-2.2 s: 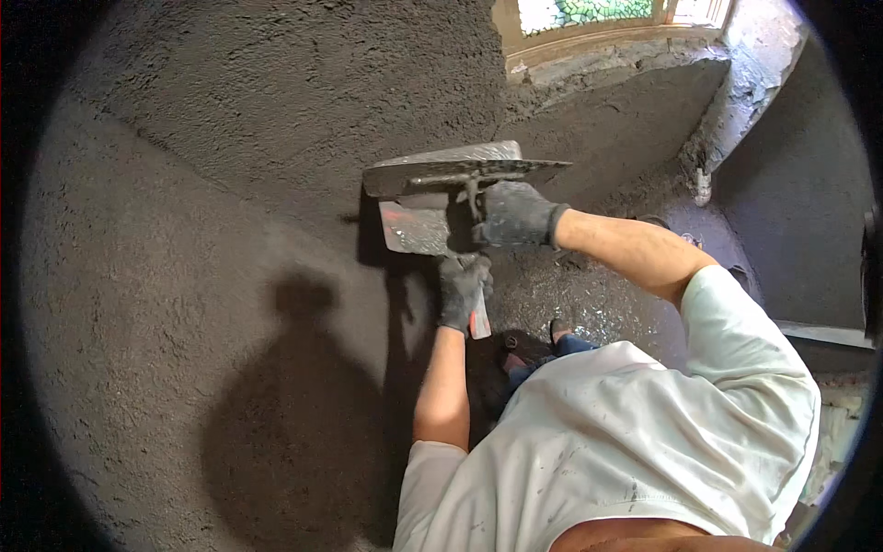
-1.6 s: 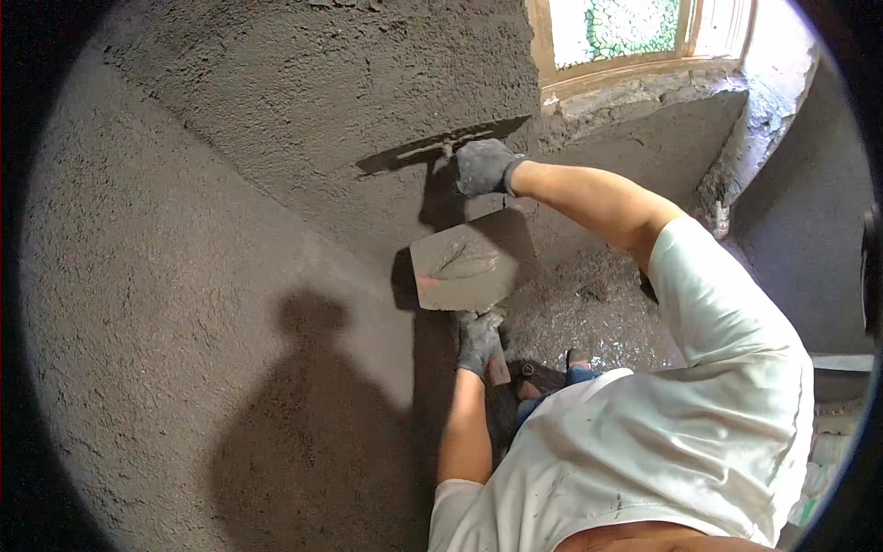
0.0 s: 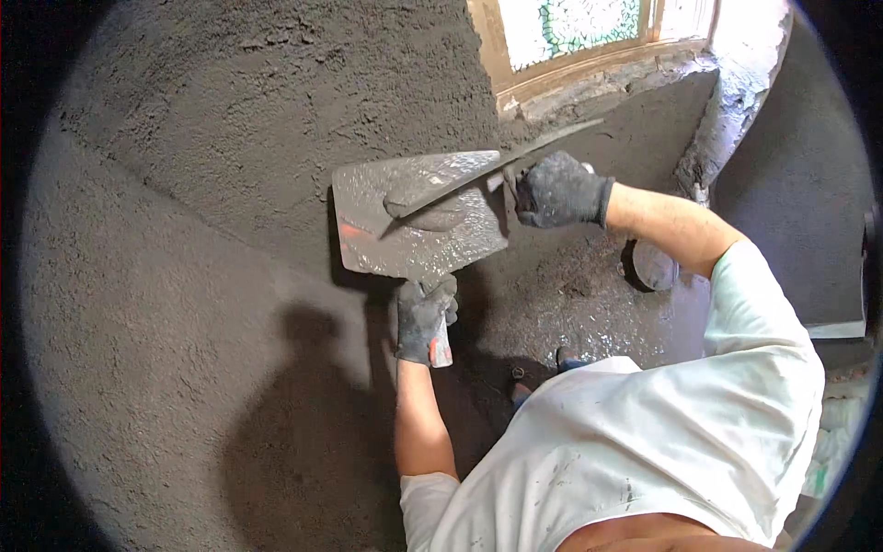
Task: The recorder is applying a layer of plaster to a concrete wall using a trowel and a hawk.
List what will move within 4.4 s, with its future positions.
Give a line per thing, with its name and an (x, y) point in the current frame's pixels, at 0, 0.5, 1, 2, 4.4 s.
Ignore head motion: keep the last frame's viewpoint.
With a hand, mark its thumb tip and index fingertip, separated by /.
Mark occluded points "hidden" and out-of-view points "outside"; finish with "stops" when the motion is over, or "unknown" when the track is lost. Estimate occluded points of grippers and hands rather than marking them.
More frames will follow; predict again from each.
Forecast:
long steel plastering trowel: (494, 168) (390, 104) (433, 11) (645, 304) (503, 146)
square plaster hawk with orange mark: (418, 217) (455, 248) (434, 246) (463, 327) (493, 261)
left hand: (452, 285)/(449, 285) (488, 301)/(485, 293) (476, 290)/(475, 293) (493, 367)/(487, 369) (521, 298)/(515, 304)
right hand: (525, 212)/(535, 192) (429, 135)/(433, 124) (441, 42)/(452, 43) (642, 321)/(641, 316) (515, 179)/(515, 165)

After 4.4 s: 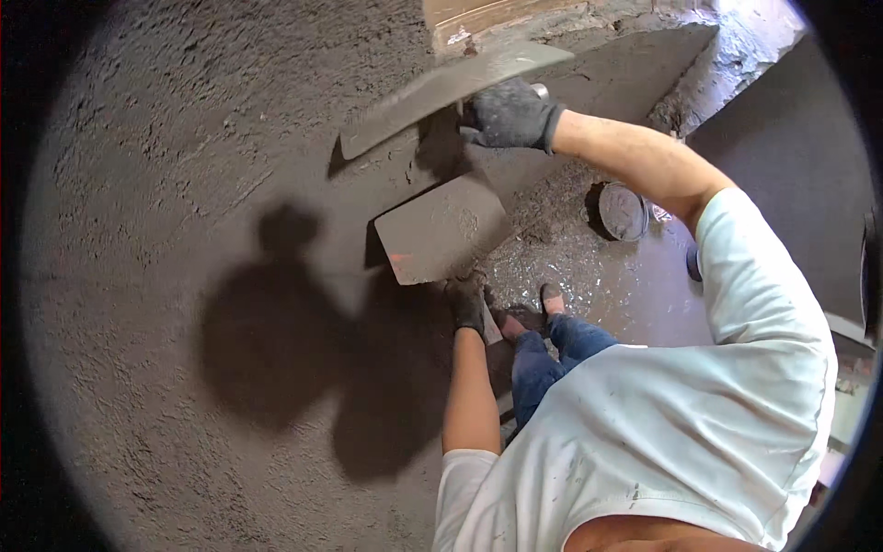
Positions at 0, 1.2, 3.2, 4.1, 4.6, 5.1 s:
long steel plastering trowel: (453, 91) (518, 248) (628, 215) (571, 239) (524, 182) (443, 164)
square plaster hawk with orange mark: (441, 229) (470, 237) (589, 237) (499, 234) (468, 240) (464, 236)
left hand: (478, 275)/(470, 280) (507, 277)/(501, 273) (566, 258)/(566, 256) (516, 276)/(516, 275) (488, 268)/(495, 265) (497, 261)/(496, 260)
right hand: (470, 138)/(470, 117) (543, 270)/(549, 268) (623, 224)/(628, 226) (571, 252)/(566, 239) (528, 210)/(522, 191) (469, 172)/(470, 163)

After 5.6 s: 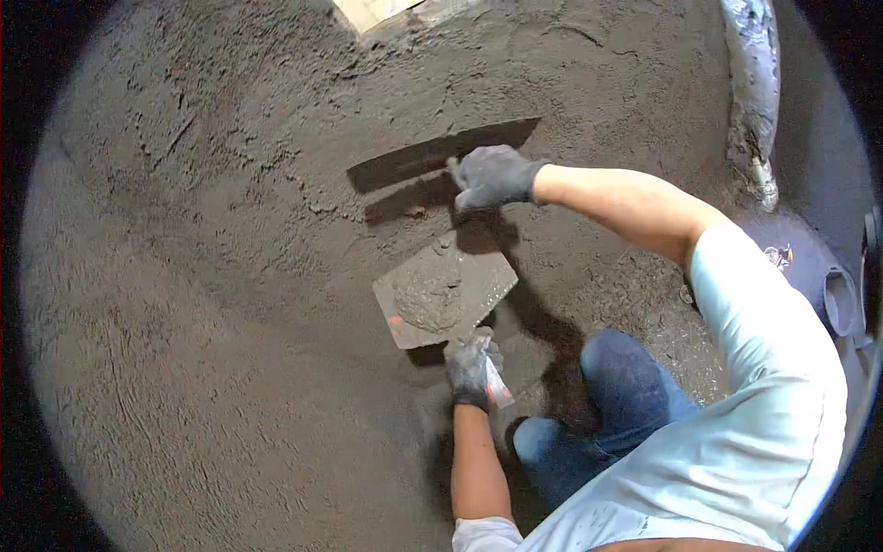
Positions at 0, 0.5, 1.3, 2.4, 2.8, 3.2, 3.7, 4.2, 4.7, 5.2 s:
long steel plastering trowel: (441, 153) (399, 58) (450, 117) (546, 205) (459, 301) (429, 248) (389, 208) (293, 139) (408, 225) (376, 177)
square plaster hawk with orange mark: (444, 287) (459, 280) (458, 304) (444, 323) (424, 298) (415, 307) (444, 302) (435, 300) (435, 308) (434, 318)
left hand: (476, 330)/(489, 331) (495, 329)/(501, 330) (476, 351)/(498, 349) (474, 368)/(480, 367) (481, 352)/(483, 350) (466, 343)/(469, 340) (484, 342)/(489, 340) (470, 343)/(475, 341) (471, 342)/(475, 340) (465, 351)/(469, 348)
right hand: (469, 183)/(470, 165) (423, 86)/(433, 93) (468, 158)/(473, 145) (556, 236)/(540, 209) (491, 331)/(485, 311) (462, 287)/(463, 275) (418, 226)/(421, 218) (322, 158)/(328, 150) (430, 245)/(431, 237) (396, 199)/(401, 183)

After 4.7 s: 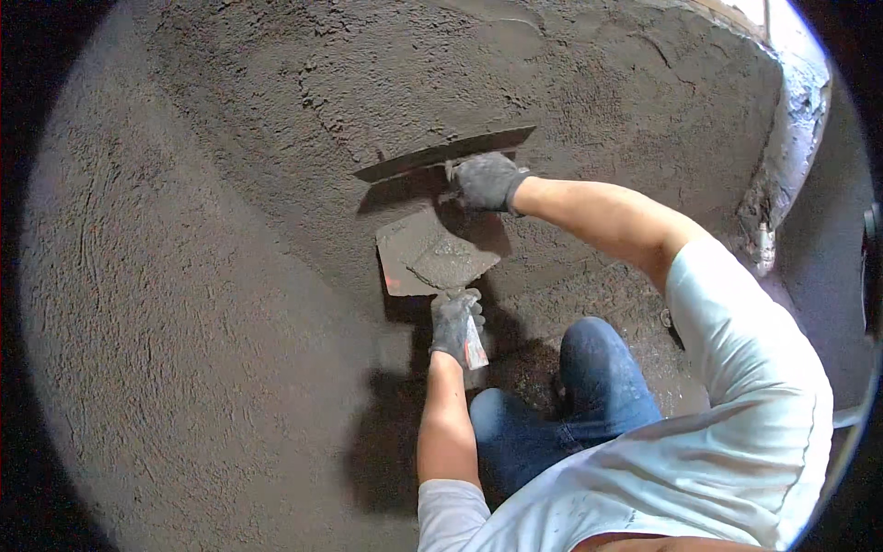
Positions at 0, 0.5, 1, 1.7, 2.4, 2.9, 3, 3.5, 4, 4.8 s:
long steel plastering trowel: (444, 155) (432, 95) outside (478, 239) (427, 122) (331, 40) outside (389, 85) outside (437, 31)
square plaster hawk with orange mark: (441, 251) (435, 262) (450, 246) (416, 232) (456, 246) (433, 262) (445, 242) (452, 242) (446, 251) (465, 246)
left hand: (470, 297)/(473, 296) (460, 305)/(463, 304) (476, 303)/(480, 301) (467, 297)/(468, 296) (487, 313)/(488, 308) (467, 309)/(472, 311) (462, 298)/(469, 300) (474, 302)/(477, 301) (472, 303)/(476, 302) (494, 298)/(495, 297)
right hand: (461, 180)/(462, 175) (446, 121)/(454, 110) (413, 20)/(419, 19) (505, 266)/(510, 255) (467, 164)/(468, 157) (364, 67)/(363, 63) (383, 47)/(380, 44) (402, 115)/(409, 109) (485, 41)/(483, 36) (437, 72)/(443, 70)

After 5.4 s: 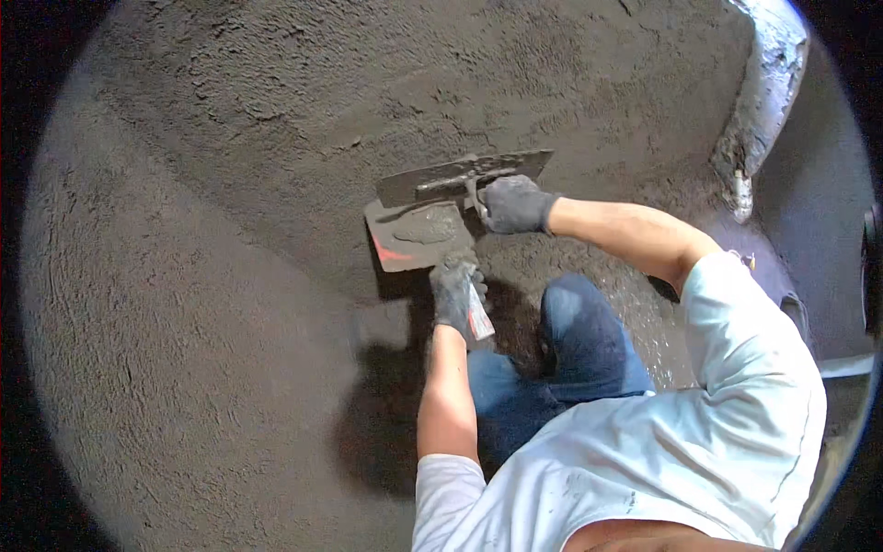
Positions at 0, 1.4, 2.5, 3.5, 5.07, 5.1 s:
long steel plastering trowel: (465, 178) outside (451, 43) (539, 212) (484, 94) (481, 89)
square plaster hawk with orange mark: (419, 232) (488, 195) (438, 241) (441, 205) (474, 219) (470, 220)
left hand: (466, 265)/(469, 263) (514, 261)/(516, 258) (452, 298)/(460, 294) (479, 265)/(478, 260) (507, 258)/(505, 256) (506, 259)/(505, 256)
right hand: (486, 201)/(497, 199) (527, 8)/(531, 8) (469, 86)/(468, 82) (565, 233)/(563, 224) (515, 125)/(520, 122) (514, 117)/(519, 114)

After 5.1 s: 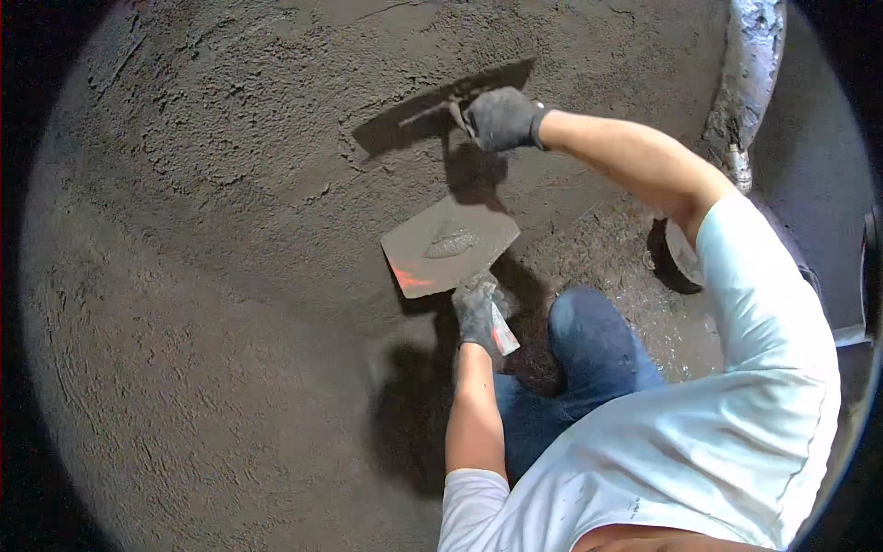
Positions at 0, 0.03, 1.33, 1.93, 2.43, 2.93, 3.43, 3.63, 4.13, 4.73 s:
long steel plastering trowel: (444, 106) (440, 101) (486, 187) (528, 218) (549, 169) (579, 211) (717, 310) (732, 282) (701, 234) (700, 227)
square plaster hawk with orange mark: (450, 246) (446, 247) (427, 312) (425, 370) (453, 335) (470, 315) (554, 275) (607, 297) (645, 307) (613, 282)
left hand: (491, 283)/(489, 281) (490, 284)/(488, 282) (471, 353)/(472, 345) (465, 404)/(467, 405) (486, 379)/(485, 372) (501, 356)/(501, 351) (548, 330)/(548, 325) (590, 331)/(592, 329) (629, 339)/(624, 343) (597, 323)/(599, 318)
right hand: (483, 138)/(488, 133) (480, 129)/(486, 124) (509, 245)/(523, 244) (531, 253)/(533, 237) (550, 237)/(560, 241) (586, 266)/(601, 263) (699, 332)/(703, 344) (730, 292)/(736, 300) (702, 258)/(704, 258) (695, 264)/(692, 263)

